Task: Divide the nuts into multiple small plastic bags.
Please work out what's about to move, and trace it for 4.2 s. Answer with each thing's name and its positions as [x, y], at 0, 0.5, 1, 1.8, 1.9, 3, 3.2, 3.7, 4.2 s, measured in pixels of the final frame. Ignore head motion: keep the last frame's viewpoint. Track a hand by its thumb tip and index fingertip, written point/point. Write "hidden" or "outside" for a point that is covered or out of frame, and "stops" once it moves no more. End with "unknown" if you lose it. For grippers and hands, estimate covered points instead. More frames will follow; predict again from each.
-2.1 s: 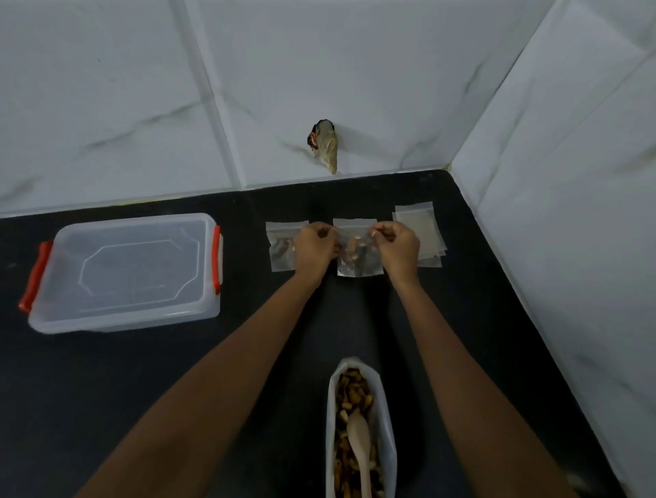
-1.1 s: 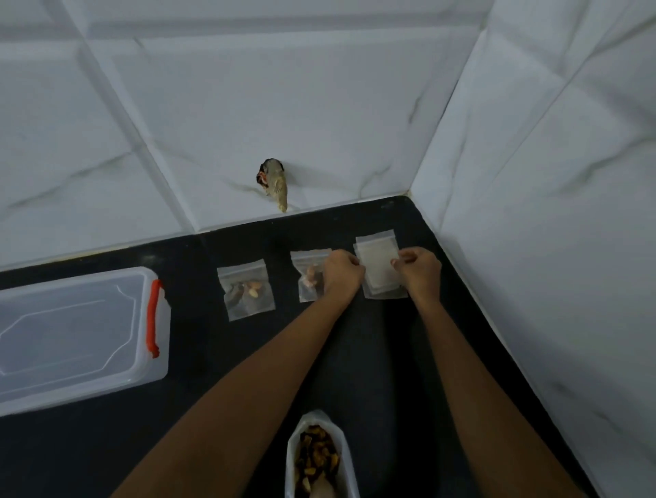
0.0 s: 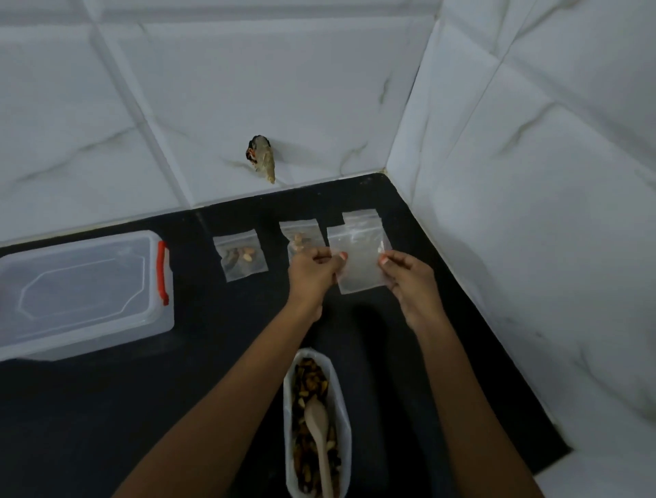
small clear zip bag: [360, 256] [299, 428] [253, 482] [242, 485] [241, 481] outside outside outside outside
wooden spoon: [322, 448] [322, 448] [322, 448] hidden hidden hidden hidden hidden [334, 422]
left hand: [342, 254]/[338, 250] [281, 390]/[292, 383] [240, 442]/[236, 416] [245, 473]/[251, 473] [249, 479]/[251, 476] outside/[258, 415] outside/[270, 426] outside/[274, 470] [275, 489]/[254, 449]
right hand: [379, 259]/[379, 251] [331, 379]/[329, 361] [286, 454]/[285, 449] [259, 478]/[258, 467] [254, 483]/[256, 468] [275, 471]/[266, 454] [254, 495]/[267, 444] [261, 495]/[261, 470] outside/[326, 491]

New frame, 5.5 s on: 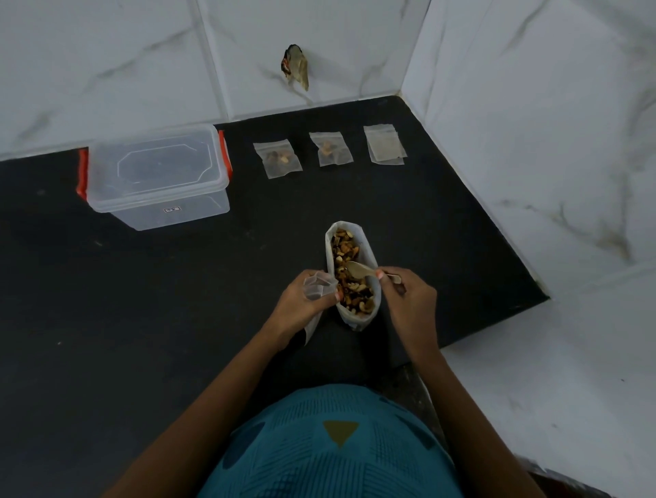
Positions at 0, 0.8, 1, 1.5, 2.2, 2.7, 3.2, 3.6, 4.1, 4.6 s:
small clear zip bag: [319, 292] [324, 289] [323, 288] [319, 289] [323, 266] [325, 266] [319, 268] [313, 277] [322, 283] [322, 283]
wooden spoon: [373, 273] [376, 276] [380, 276] [385, 272] [355, 260] [340, 277] [368, 255] [401, 262] [373, 265] [374, 267]
left hand: [339, 292]/[334, 279] [343, 291]/[341, 278] [342, 290]/[340, 277] [341, 295]/[333, 271] [350, 277]/[327, 245] [350, 275]/[332, 247] [340, 276]/[324, 245] [330, 287]/[319, 256] [340, 288]/[331, 262] [341, 287]/[334, 264]
right hand: [383, 274]/[380, 267] [387, 273]/[383, 272] [398, 273]/[391, 275] [406, 271]/[400, 270] [369, 253]/[364, 250] [336, 276]/[330, 271] [386, 257]/[380, 243] [421, 257]/[414, 255] [376, 269]/[373, 260] [385, 266]/[381, 260]

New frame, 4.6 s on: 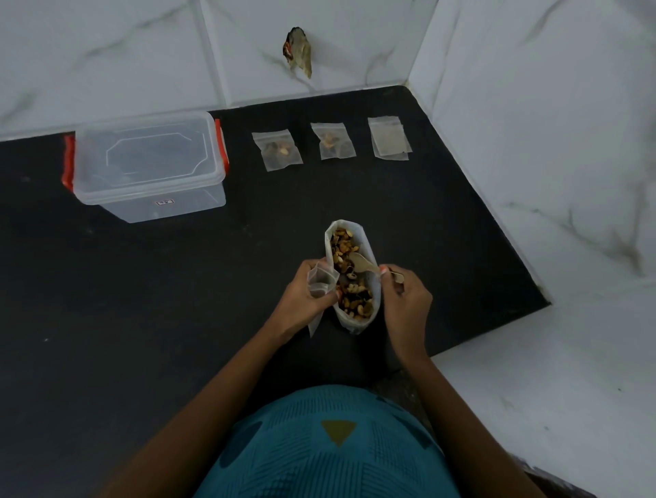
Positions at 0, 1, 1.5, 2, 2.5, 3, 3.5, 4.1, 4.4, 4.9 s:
small clear zip bag: [321, 284] [320, 284] [319, 278] [331, 264] [332, 260] [320, 271] [324, 299] [323, 300] [324, 301] [317, 295]
wooden spoon: [375, 270] [387, 273] [397, 268] [375, 260] [354, 270] [399, 256] [378, 291] [383, 292] [378, 288] [384, 287]
left hand: [340, 290]/[334, 266] [340, 290]/[333, 264] [340, 287]/[327, 256] [352, 279]/[335, 242] [359, 271]/[342, 242] [339, 282]/[328, 249] [341, 306]/[337, 284] [339, 306]/[335, 284] [339, 308]/[336, 285] [335, 304]/[329, 279]
right hand: [387, 269]/[382, 263] [403, 271]/[395, 271] [419, 267]/[413, 265] [392, 251]/[384, 250] [361, 273]/[355, 259] [417, 251]/[413, 243] [382, 289]/[378, 289] [405, 285]/[398, 288] [395, 282]/[388, 285] [405, 286]/[398, 287]

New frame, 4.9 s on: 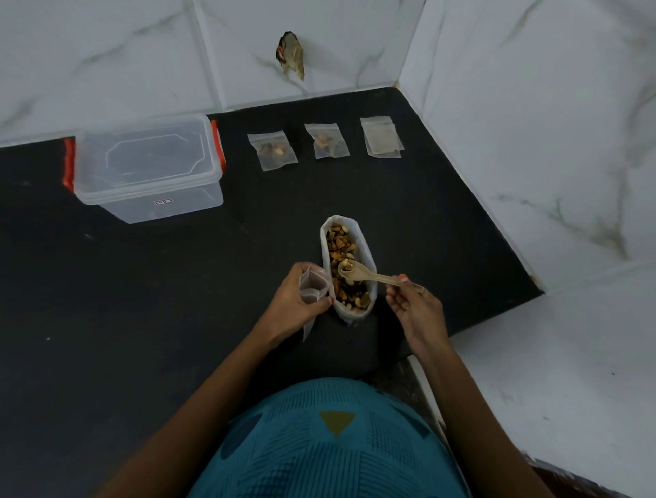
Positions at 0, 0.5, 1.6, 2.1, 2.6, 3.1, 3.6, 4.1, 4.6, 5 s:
small clear zip bag: [314, 287] [329, 262] [340, 259] [330, 260] [315, 261] [320, 258] [334, 258] [329, 259] [336, 257] [339, 250]
wooden spoon: [379, 277] [389, 252] [362, 264] [390, 251] [364, 286] [364, 298] stops
left hand: [332, 295]/[325, 271] [348, 274]/[335, 239] [357, 275]/[348, 240] [346, 275]/[340, 237] [332, 275]/[324, 240] [341, 272]/[329, 237] [325, 258]/[329, 231] [314, 219]/[320, 216] [318, 219]/[326, 214] [333, 230]/[334, 213]
right hand: [399, 277]/[393, 278] [413, 248]/[406, 243] [372, 264]/[364, 257] [408, 251]/[401, 241] [367, 300]/[362, 288] [359, 272]/[354, 257] [356, 251]/[347, 244] [342, 241]/[349, 234] [349, 232]/[354, 220] [351, 225]/[356, 205]

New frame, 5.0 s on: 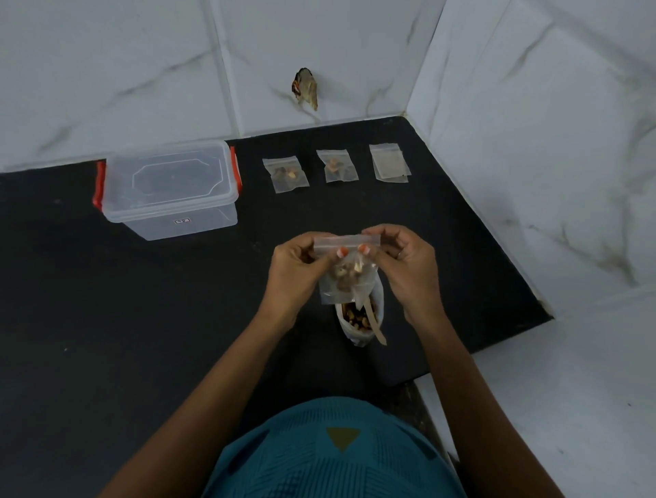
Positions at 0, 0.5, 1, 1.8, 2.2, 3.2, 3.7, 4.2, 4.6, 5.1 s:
small clear zip bag: [347, 270] [344, 273] [344, 273] [358, 272] [350, 269] [355, 273] [345, 271] [326, 249] [309, 219] [302, 222]
left hand: [342, 250]/[344, 235] [348, 251]/[349, 240] [348, 252]/[352, 241] [341, 250]/[351, 248] [335, 242]/[347, 241] [349, 252]/[351, 236] [338, 246]/[343, 237] [309, 222]/[318, 214] [285, 201]/[276, 193] [282, 204]/[281, 200]
right hand: [360, 246]/[365, 227] [364, 245]/[359, 239] [361, 247]/[356, 242] [359, 252]/[357, 245] [352, 248]/[351, 240] [366, 248]/[363, 240] [369, 244]/[357, 238] [345, 217]/[336, 216] [322, 199]/[322, 196] [313, 203]/[317, 194]

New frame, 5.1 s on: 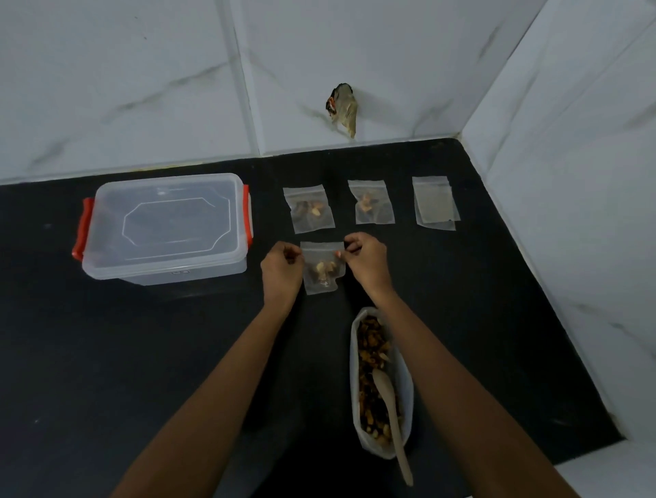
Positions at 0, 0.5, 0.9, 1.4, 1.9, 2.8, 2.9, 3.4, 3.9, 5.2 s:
small clear zip bag: [436, 202] [436, 202] [436, 202] [430, 203] [433, 204] [419, 237] [406, 256] [337, 376] [327, 413] [337, 398]
left hand: [300, 254]/[300, 247] [318, 283]/[313, 256] [328, 272]/[324, 241] [405, 203]/[409, 199] [419, 207]/[414, 197] [399, 213]/[401, 207] [387, 232]/[386, 222] [321, 335]/[335, 329] [321, 375]/[328, 346] [334, 393]/[337, 376]
right hand: [337, 251]/[344, 239] [338, 283]/[341, 253] [354, 267]/[355, 244] [440, 199]/[440, 192] [447, 200]/[451, 196] [444, 237]/[442, 227] [433, 262]/[431, 251] [372, 368]/[371, 359] [347, 390]/[337, 378] [337, 398]/[342, 366]

